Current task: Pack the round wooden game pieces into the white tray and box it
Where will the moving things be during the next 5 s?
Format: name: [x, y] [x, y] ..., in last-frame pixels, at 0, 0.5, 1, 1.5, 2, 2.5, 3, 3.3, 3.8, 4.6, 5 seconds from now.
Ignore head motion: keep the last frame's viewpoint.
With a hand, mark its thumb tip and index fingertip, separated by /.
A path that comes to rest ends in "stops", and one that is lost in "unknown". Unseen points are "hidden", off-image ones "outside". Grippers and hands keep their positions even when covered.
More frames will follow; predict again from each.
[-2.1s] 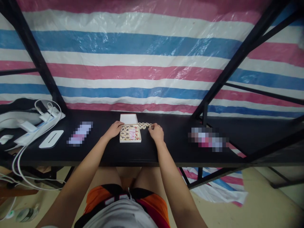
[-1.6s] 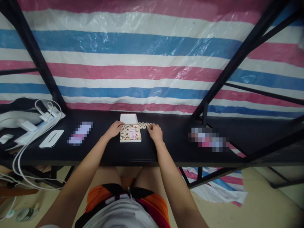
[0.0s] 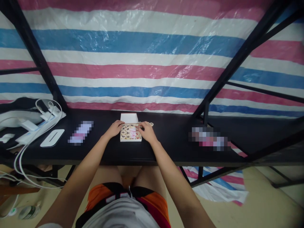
round wooden game piece: hidden hidden [134, 130] [147, 125] [154, 127] stops
round wooden game piece: hidden hidden hidden hidden hidden hidden hidden hidden [130, 132] [131, 134] [148, 127]
right hand: [140, 127]/[138, 127] [133, 132]/[129, 128] [135, 131]/[132, 129] [145, 125]/[145, 124] [154, 128]/[154, 127] [152, 128]/[152, 125] [128, 135]/[126, 133] [126, 137]/[126, 138] [130, 134]/[129, 134] [129, 136]/[130, 135] [146, 127]/[146, 127]

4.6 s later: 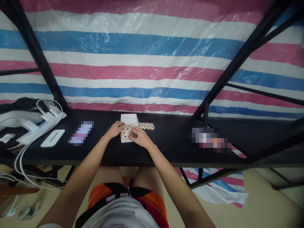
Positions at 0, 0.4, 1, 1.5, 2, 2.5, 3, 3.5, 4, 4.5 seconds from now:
round wooden game piece: [132, 134] [149, 128] [143, 130] stops
round wooden game piece: hidden hidden hidden hidden [133, 128] [147, 129] stops
right hand: [130, 136]/[130, 136] [147, 128]/[146, 127] [143, 132]/[142, 129] [131, 134]/[129, 132] [135, 131]/[131, 130] [146, 130]/[146, 128] stops

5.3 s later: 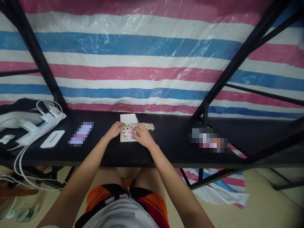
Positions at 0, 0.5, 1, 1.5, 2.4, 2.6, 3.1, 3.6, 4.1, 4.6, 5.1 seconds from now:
round wooden game piece: hidden [129, 131] [141, 126] [149, 129] stops
right hand: [134, 132]/[132, 131] [128, 134]/[127, 134] [143, 128]/[140, 127] [149, 131]/[149, 128] [132, 133]/[129, 128] [129, 135]/[126, 128] [128, 135]/[126, 130] [128, 134]/[127, 128] [128, 134]/[128, 133] [127, 134]/[127, 132] [130, 131]/[128, 127]

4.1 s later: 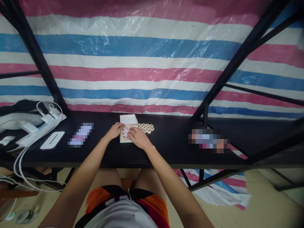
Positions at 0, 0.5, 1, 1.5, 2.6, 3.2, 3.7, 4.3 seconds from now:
round wooden game piece: hidden hidden [130, 129] [159, 129] [155, 131] stops
right hand: [128, 134]/[128, 133] [127, 135]/[127, 133] [130, 132]/[128, 128] [160, 130]/[158, 127] [155, 133]/[155, 129] [151, 132]/[153, 129] [140, 131]/[138, 130] [128, 135]/[128, 133]

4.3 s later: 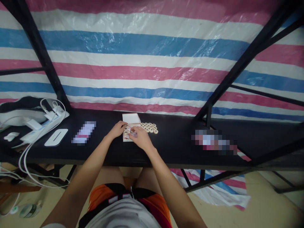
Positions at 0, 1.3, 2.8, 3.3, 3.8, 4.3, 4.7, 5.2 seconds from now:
round wooden game piece: [130, 130] [146, 134] [147, 133] [147, 132] [147, 132] [146, 133] [145, 131] hidden
right hand: [131, 134]/[131, 132] [146, 134]/[144, 134] [148, 134]/[150, 133] [146, 133]/[148, 132] [146, 132]/[148, 131] [145, 135]/[145, 133] [145, 133]/[144, 130] [126, 133]/[126, 132]

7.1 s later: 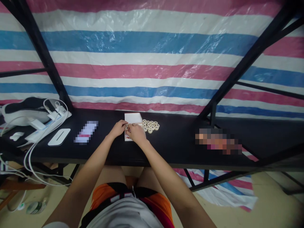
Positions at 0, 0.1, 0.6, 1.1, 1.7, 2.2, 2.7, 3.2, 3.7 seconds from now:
round wooden game piece: [128, 127] [128, 127] [159, 132] [155, 131] stops
right hand: [128, 130]/[129, 128] [127, 130]/[128, 128] [159, 132]/[160, 131] [152, 133]/[155, 132] [152, 132]/[153, 130] [152, 131]/[153, 130] [153, 132]/[154, 130] stops

